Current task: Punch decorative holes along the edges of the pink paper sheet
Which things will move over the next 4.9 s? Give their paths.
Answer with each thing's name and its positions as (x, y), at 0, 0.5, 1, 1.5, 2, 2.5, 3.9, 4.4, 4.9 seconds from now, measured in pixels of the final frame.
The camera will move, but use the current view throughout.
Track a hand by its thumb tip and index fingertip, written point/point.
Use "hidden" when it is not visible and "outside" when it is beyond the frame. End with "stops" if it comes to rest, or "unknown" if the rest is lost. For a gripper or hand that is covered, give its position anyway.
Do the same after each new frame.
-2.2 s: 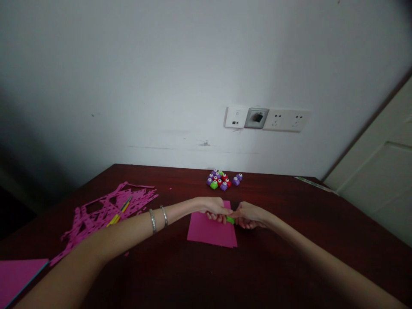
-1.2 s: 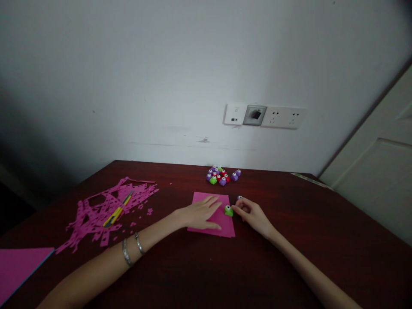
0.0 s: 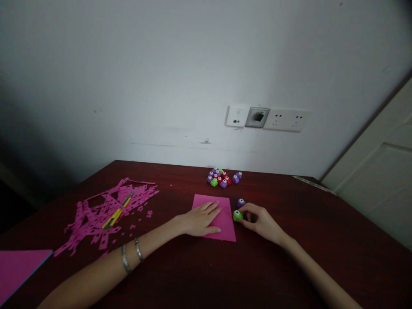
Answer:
purple craft punch: (210, 179) (210, 179) (210, 179) (210, 179) (210, 179) (209, 179) (220, 193) (224, 197) (229, 209)
right hand: (241, 219)/(238, 215) (245, 216)/(244, 213) (254, 202)/(256, 215) (254, 204)/(255, 216) (254, 205)/(256, 216) (254, 206)/(257, 217) (243, 200)/(244, 187) (228, 204)/(228, 195) (231, 215)/(231, 208)

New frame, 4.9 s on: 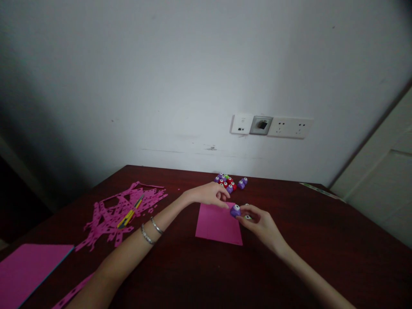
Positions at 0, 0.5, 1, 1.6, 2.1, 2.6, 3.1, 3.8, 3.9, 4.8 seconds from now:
purple craft punch: (236, 210) (242, 216) (242, 217) (244, 218) (243, 217) (242, 218) (242, 218) (242, 219) (242, 219) (236, 225)
left hand: (227, 208)/(231, 203) (212, 212)/(212, 204) (211, 211)/(212, 205) (213, 201)/(211, 202) (212, 204)/(211, 204) (213, 206)/(211, 206) (213, 207)/(212, 206) (213, 205)/(213, 206) (214, 205)/(213, 205) (216, 209)/(213, 209)
right hand: (238, 216)/(237, 210) (242, 222)/(243, 218) (244, 224)/(243, 219) (244, 225)/(244, 221) (244, 224)/(244, 218) (243, 224)/(245, 219) (242, 224)/(244, 219) (243, 226)/(244, 220) (243, 226)/(244, 220) (239, 230)/(236, 224)

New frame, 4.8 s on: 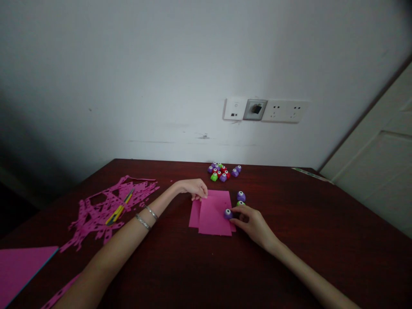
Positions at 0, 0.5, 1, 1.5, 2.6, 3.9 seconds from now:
left hand: (208, 199)/(206, 199) (212, 223)/(213, 203) (213, 228)/(214, 206) (213, 228)/(215, 207) (222, 197)/(215, 204) (230, 213)/(220, 219)
right hand: (231, 219)/(229, 213) (235, 220)/(230, 211) (233, 218)/(229, 213) (232, 218)/(229, 213) (230, 209)/(236, 222) (221, 207)/(237, 226)

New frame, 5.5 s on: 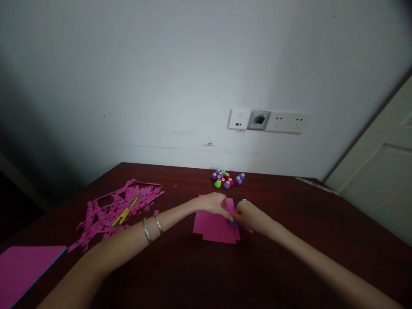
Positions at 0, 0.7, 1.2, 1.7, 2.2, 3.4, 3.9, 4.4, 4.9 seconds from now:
purple craft punch: (231, 221) (232, 220) (232, 219) (248, 203) (255, 210) stops
right hand: (229, 215)/(240, 226) (236, 225)/(235, 220) (236, 226)/(232, 221) (248, 210)/(250, 208) (256, 215)/(258, 211) (261, 207)/(262, 211) stops

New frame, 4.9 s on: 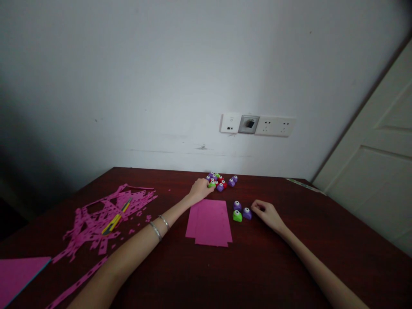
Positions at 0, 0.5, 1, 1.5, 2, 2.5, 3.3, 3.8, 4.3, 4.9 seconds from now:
green craft punch: (212, 185) (212, 191) (214, 194) (217, 196) (226, 196) (232, 197) (230, 223) (231, 222) (231, 223) (231, 218)
left hand: (215, 187)/(210, 192) (215, 194)/(210, 198) (215, 199)/(213, 201) (218, 199)/(220, 200) (220, 210)/(227, 195) (212, 202)/(219, 200) (207, 221)/(203, 210) (207, 221)/(204, 208) (207, 211)/(208, 205) (203, 201)/(206, 202)
right hand: (253, 207)/(254, 212) (253, 200)/(250, 204) (221, 211)/(220, 197) (219, 211)/(217, 195) (224, 203)/(224, 197) (232, 203)/(233, 197) (232, 230)/(230, 224) (233, 229)/(230, 224) (233, 229)/(231, 224) (232, 223)/(233, 219)

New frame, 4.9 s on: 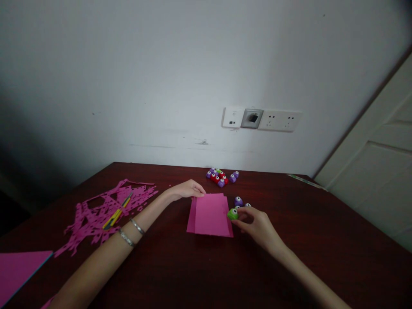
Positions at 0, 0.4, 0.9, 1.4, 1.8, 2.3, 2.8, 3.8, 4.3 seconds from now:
green craft punch: (233, 214) (233, 214) (232, 215) (229, 219) (226, 222) (226, 222) (224, 224) stops
left hand: (204, 197)/(206, 198) (205, 197)/(206, 198) (205, 198)/(207, 199) (206, 200)/(206, 200) (206, 201)/(207, 202) (205, 201)/(206, 202) (206, 204)/(206, 204) (207, 234)/(216, 207) (214, 229)/(220, 207)
right hand: (233, 219)/(235, 215) (232, 220)/(234, 215) (232, 221)/(233, 216) (231, 224)/(228, 217) (230, 226)/(226, 219) (229, 226)/(225, 220) (228, 229)/(223, 222) (231, 230)/(225, 223) (231, 223)/(229, 220)

